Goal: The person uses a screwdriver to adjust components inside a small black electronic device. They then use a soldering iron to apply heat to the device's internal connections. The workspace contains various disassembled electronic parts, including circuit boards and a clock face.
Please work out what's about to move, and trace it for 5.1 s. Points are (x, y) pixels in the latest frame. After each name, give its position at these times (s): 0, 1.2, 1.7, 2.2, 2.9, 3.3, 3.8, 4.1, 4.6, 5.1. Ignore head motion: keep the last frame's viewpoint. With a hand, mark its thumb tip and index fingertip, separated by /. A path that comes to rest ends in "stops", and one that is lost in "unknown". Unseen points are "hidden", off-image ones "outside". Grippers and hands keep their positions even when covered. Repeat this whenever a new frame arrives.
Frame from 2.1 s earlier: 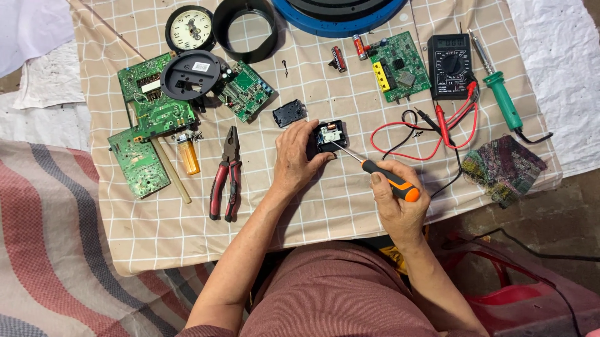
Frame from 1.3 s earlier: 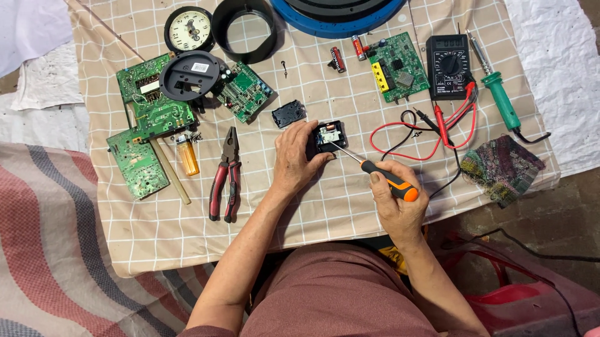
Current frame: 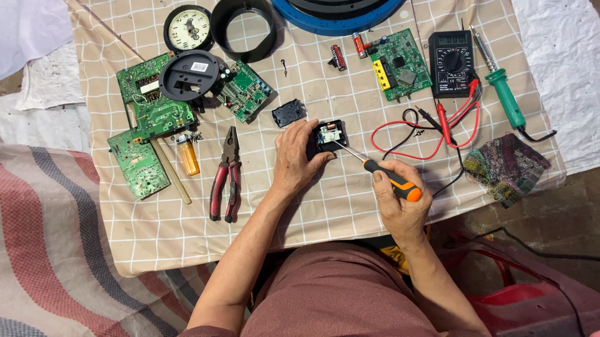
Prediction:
right hand: (380, 171)/(385, 165) (375, 187)/(379, 172) (382, 176)/(388, 168) (376, 176)/(383, 167) (379, 179)/(390, 169) (376, 179)/(387, 169) stops

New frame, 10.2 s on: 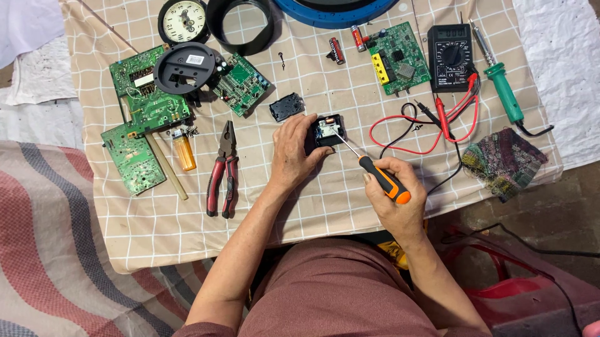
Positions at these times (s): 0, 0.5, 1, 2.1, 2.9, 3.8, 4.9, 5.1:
orange and black screwdriver: (367, 163) (364, 168) (370, 169) (365, 166) (362, 169) (365, 164) (376, 172) (375, 172)
right hand: (369, 175)/(381, 163) (365, 180)/(375, 168) (371, 180)/(381, 170) (366, 177)/(376, 165) (363, 180)/(373, 168) (366, 174)/(377, 163) (378, 183)/(389, 171) (377, 184)/(389, 172)

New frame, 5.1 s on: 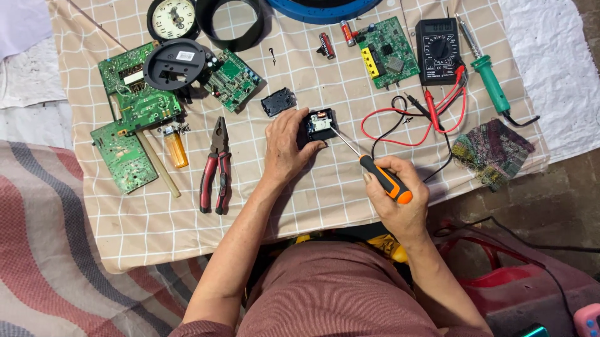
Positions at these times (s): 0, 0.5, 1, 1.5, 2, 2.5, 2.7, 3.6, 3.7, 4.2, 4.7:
orange and black screwdriver: (367, 163) (365, 165) (358, 164) (357, 161) (359, 155) (360, 156) (358, 156) (357, 161) (357, 161) (357, 155) (351, 159)
right hand: (369, 175)/(381, 163) (368, 176)/(380, 165) (361, 175)/(372, 164) (360, 172)/(371, 160) (361, 165)/(372, 154) (361, 167)/(372, 155) (360, 166)/(371, 154) (360, 172)/(370, 160) (360, 172)/(370, 160) (359, 166)/(369, 155) (354, 170)/(364, 158)

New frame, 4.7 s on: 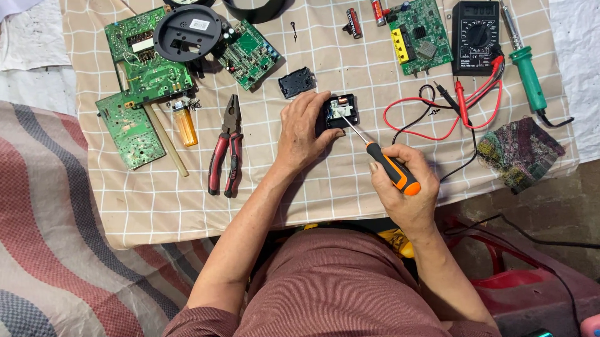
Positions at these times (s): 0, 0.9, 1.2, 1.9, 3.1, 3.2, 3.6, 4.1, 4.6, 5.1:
orange and black screwdriver: (374, 151) (380, 145) (376, 149) (379, 154) (374, 151) (375, 153) (382, 154) (379, 149) (399, 167) (413, 180)
right hand: (376, 162)/(388, 150) (381, 157)/(394, 146) (377, 159)/(390, 148) (381, 166)/(393, 154) (376, 163)/(388, 151) (376, 165)/(389, 153) (384, 166)/(397, 154) (380, 161)/(392, 150) (402, 180)/(416, 168) (413, 196)/(425, 179)

